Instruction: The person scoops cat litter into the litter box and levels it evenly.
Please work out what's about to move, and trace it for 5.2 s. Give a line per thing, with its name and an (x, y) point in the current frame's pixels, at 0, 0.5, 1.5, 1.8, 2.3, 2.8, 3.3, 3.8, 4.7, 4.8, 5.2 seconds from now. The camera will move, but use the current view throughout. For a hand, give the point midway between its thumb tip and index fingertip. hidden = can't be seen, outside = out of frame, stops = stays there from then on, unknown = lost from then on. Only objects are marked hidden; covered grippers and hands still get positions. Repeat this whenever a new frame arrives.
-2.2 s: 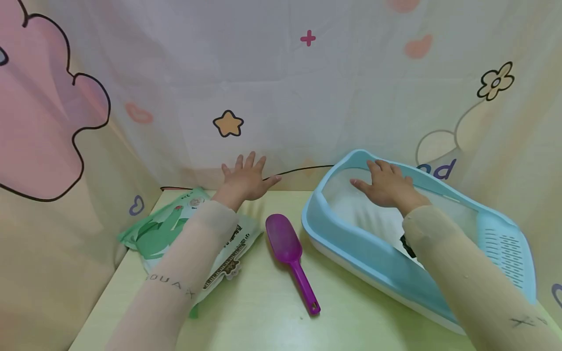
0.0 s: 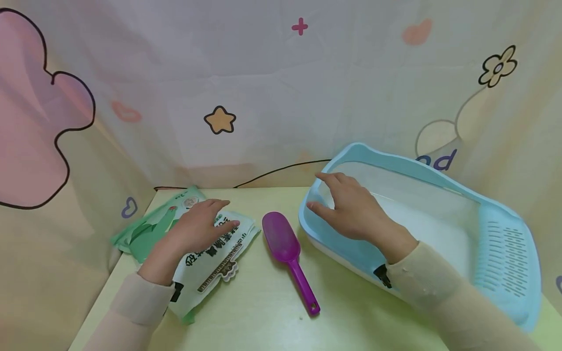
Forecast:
black and white bag clip: (221, 270) (221, 270) (221, 270) (221, 270) (221, 270) (228, 255) stops
left hand: (239, 211) (225, 243) (229, 258) (231, 255) (234, 249) (231, 257) (230, 260) stops
right hand: (315, 188) (294, 206) (259, 246) (256, 253) (247, 254) (242, 255) stops

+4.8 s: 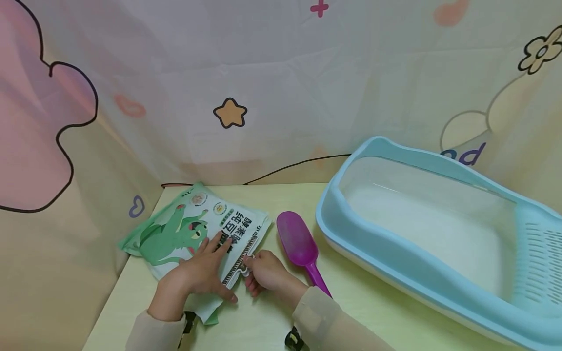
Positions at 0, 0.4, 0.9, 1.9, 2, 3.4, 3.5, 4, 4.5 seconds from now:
black and white bag clip: (241, 260) (241, 260) (244, 261) (250, 265) (251, 267) (254, 281) (255, 282) (254, 294) (255, 300)
right hand: (252, 257) (252, 257) (256, 257) (263, 257) (264, 259) (266, 269) (266, 271) (263, 279) (261, 272)

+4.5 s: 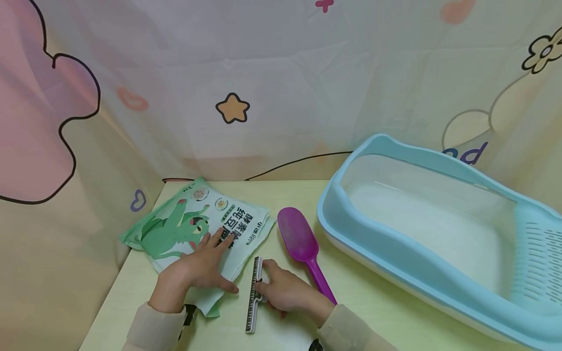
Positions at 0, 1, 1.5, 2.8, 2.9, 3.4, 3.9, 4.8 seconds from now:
right hand: (262, 267) (267, 267) (267, 267) (267, 267) (267, 267) (267, 267) (271, 267) (283, 266)

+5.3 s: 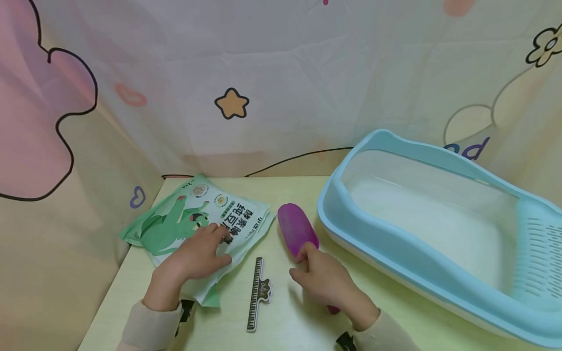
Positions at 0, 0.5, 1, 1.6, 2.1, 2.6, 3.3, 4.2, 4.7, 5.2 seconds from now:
green and white cat litter bag: (198, 230) (198, 231) (198, 231) (198, 231) (197, 230) (197, 227) (198, 222) (198, 218) stops
purple plastic scoop: (305, 246) (305, 246) (305, 246) (306, 249) (305, 249) (304, 247) (299, 235) (260, 247) (258, 247) (251, 245)
left hand: (236, 244) (231, 249) (232, 255) (234, 254) (230, 252) (224, 246) (215, 236) (206, 230) (202, 226) (200, 225)
right hand: (297, 261) (312, 255) (316, 267) (315, 274) (315, 273) (314, 266) (312, 255) (286, 261) (282, 255) (271, 247)

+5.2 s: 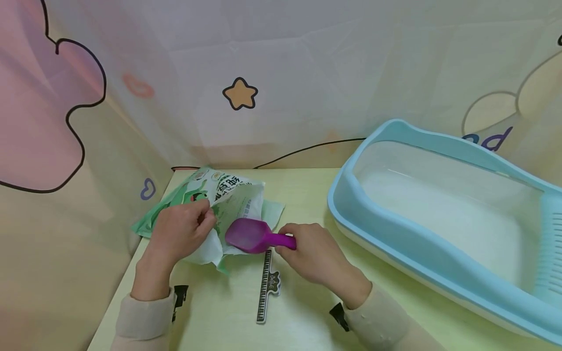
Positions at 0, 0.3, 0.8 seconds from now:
right hand: (281, 240) (272, 235) (266, 240)

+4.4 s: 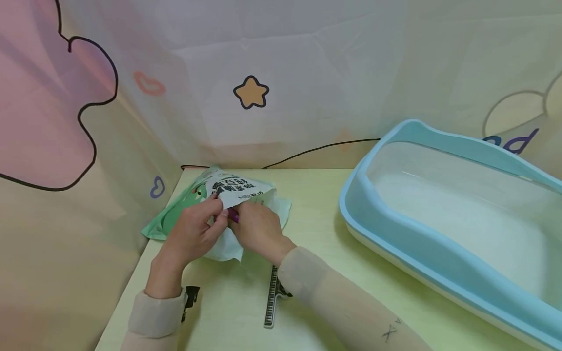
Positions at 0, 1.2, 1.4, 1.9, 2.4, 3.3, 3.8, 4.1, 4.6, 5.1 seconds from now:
purple plastic scoop: (233, 214) hidden hidden (228, 208) (232, 205) (240, 207) (247, 209) (254, 209) (265, 211) (275, 215)
right hand: (237, 219) (236, 212) (237, 214) (235, 212) (248, 210) (264, 217) (272, 219) (280, 223) (290, 224) (303, 229)

